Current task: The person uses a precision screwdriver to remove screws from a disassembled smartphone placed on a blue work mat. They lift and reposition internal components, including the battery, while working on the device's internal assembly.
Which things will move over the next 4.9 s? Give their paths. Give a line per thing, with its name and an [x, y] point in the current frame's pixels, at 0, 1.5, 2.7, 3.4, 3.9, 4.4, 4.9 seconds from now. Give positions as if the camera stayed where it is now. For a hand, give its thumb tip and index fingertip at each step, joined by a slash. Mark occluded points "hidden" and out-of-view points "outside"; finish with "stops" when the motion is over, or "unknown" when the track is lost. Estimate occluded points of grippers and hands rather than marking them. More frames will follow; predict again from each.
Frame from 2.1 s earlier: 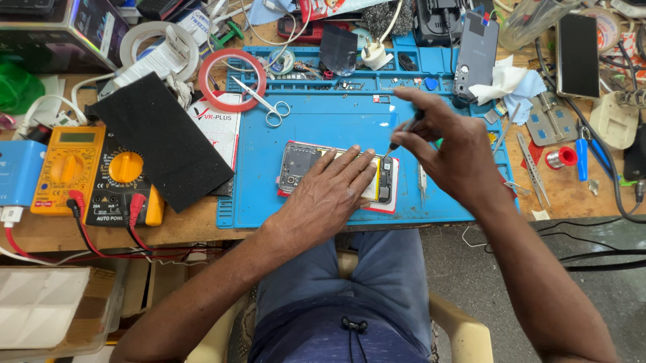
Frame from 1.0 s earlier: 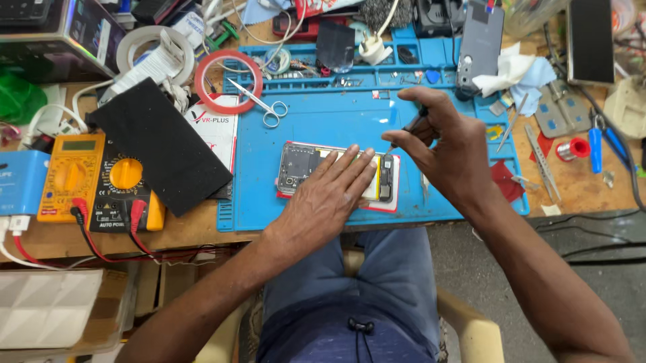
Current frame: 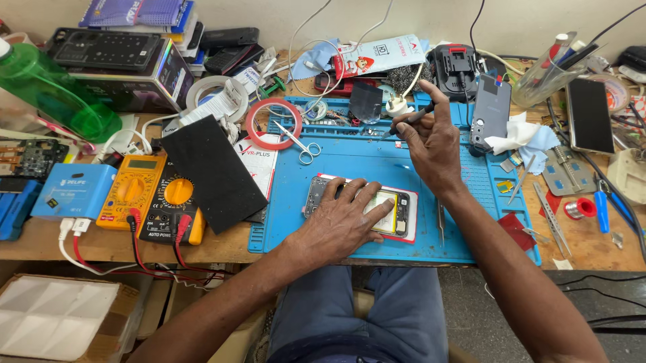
black and silver precision screwdriver: [412, 119] [442, 146] [423, 101] [430, 130] [425, 124] stops
left hand: [380, 242]/[390, 204] [379, 161]/[379, 161] [336, 100]/[344, 115] [358, 125]/[357, 129] [351, 109]/[355, 129] [357, 112]/[362, 132] [355, 112]/[371, 135]
right hand: [400, 125]/[422, 84] [432, 147]/[471, 111] [417, 121]/[459, 83] [421, 139]/[452, 117] [410, 133]/[468, 99] [406, 130]/[454, 89] [408, 126]/[460, 88]

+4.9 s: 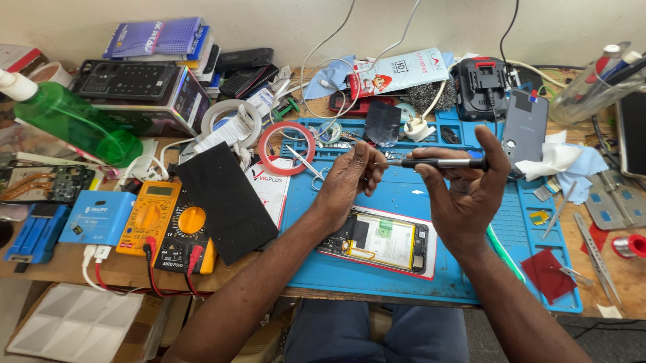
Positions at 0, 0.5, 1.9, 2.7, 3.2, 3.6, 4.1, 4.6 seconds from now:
black and silver precision screwdriver: [436, 162] [490, 238] [442, 228] [452, 226] [449, 220] [442, 172] [444, 187] [484, 229]
left hand: [363, 146]/[381, 169] [399, 288]/[418, 225] [403, 283]/[414, 227] [402, 282]/[415, 227] [403, 283]/[415, 227] [363, 136]/[357, 115] [378, 149]/[370, 124] [397, 253]/[411, 212]
right hand: [420, 165]/[478, 129] [472, 236]/[534, 219] [430, 232]/[443, 198] [434, 232]/[456, 194] [437, 232]/[459, 195] [435, 176]/[461, 139] [435, 187]/[461, 152] [472, 223]/[519, 200]

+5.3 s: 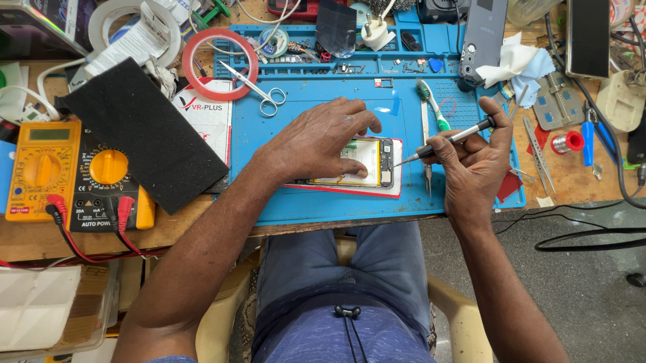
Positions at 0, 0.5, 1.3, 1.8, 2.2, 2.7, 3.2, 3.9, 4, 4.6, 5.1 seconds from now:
black and silver precision screwdriver: [448, 141] [435, 153] [419, 154] [434, 142] [431, 141] [433, 147] [450, 103] [412, 87] [422, 95] [447, 165] [448, 165]
left hand: [364, 180]/[375, 133] [364, 180]/[377, 135] [363, 176]/[376, 139] [363, 180]/[376, 139] [362, 184]/[373, 140] [367, 172]/[373, 143] [367, 153]/[378, 116] [319, 33]/[304, 0] [348, 70]/[332, 26] [361, 189]/[384, 137] [362, 189]/[383, 135]
right hand: [435, 138]/[482, 102] [416, 162]/[452, 126] [411, 153]/[433, 110] [412, 155]/[436, 110] [412, 154]/[434, 111] [416, 161]/[444, 112] [436, 110]/[494, 61] [402, 89]/[439, 35] [415, 96]/[462, 50] [439, 162]/[483, 132] [439, 164]/[485, 134]

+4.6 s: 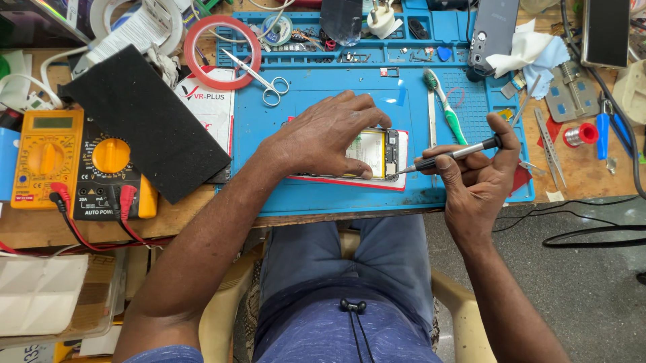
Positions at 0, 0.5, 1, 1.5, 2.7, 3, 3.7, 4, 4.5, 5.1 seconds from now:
black and silver precision screwdriver: [450, 156] [451, 157] [450, 161] [441, 162] [410, 166] [422, 157] [445, 161] [470, 86] [404, 38] [424, 45]
left hand: [363, 181]/[386, 128] [363, 180]/[385, 126] [362, 180]/[384, 128] [361, 181]/[384, 128] [364, 175]/[384, 129] [363, 176]/[382, 130] [365, 175]/[384, 132] [369, 105]/[385, 65] [311, 7]/outside [327, 22]/outside
right hand: [442, 153]/[487, 123] [441, 155]/[489, 125] [438, 161]/[490, 134] [423, 165]/[469, 130] [400, 174]/[421, 130] [400, 170]/[422, 129] [426, 163]/[462, 122] [455, 92]/[511, 46] [401, 34]/outside [413, 45]/outside

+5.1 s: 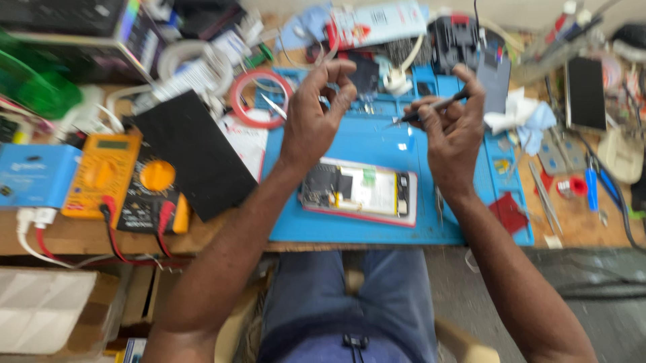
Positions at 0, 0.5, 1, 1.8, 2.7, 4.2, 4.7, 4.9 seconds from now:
black and silver precision screwdriver: [432, 109] [468, 136] [412, 100] [458, 118] [490, 171] [446, 173] [441, 173] [429, 165]
left hand: [356, 88]/[354, 65] [372, 121]/[371, 112] [364, 119]/[362, 114] [372, 131]/[370, 123] [403, 179]/[398, 174] [379, 190]/[384, 184] [381, 192]/[386, 184] [381, 179]/[386, 159]
right hand: [422, 108]/[455, 73] [460, 136]/[503, 108] [407, 98]/[436, 59] [456, 108]/[497, 78] [484, 167]/[529, 151] [435, 172]/[474, 150] [429, 172]/[464, 149] [411, 172]/[434, 136]

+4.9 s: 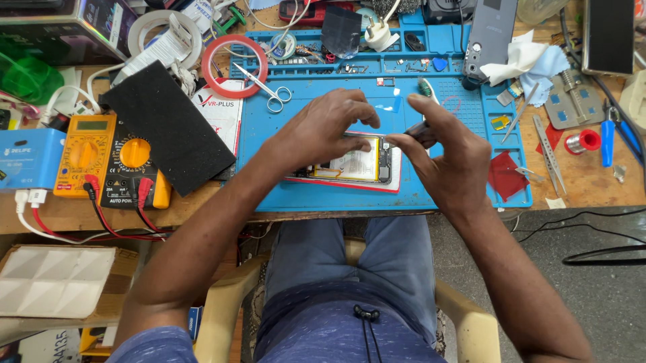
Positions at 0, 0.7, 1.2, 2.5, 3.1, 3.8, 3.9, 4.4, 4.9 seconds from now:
black and silver precision screwdriver: [414, 133] [411, 125] [413, 124] [395, 53] [403, 53] [447, 112] stops
left hand: [368, 153]/[373, 130] [366, 160]/[370, 138] [367, 159]/[370, 139] [300, 21]/[302, 8] [321, 40]/[317, 21] [374, 148]/[379, 132] [374, 148]/[380, 132] stops
right hand: [396, 142]/[416, 99] [396, 137]/[401, 96] [400, 134]/[416, 93] [388, 52]/[413, 2] [396, 56]/[432, 13] [436, 103]/[474, 73] stops

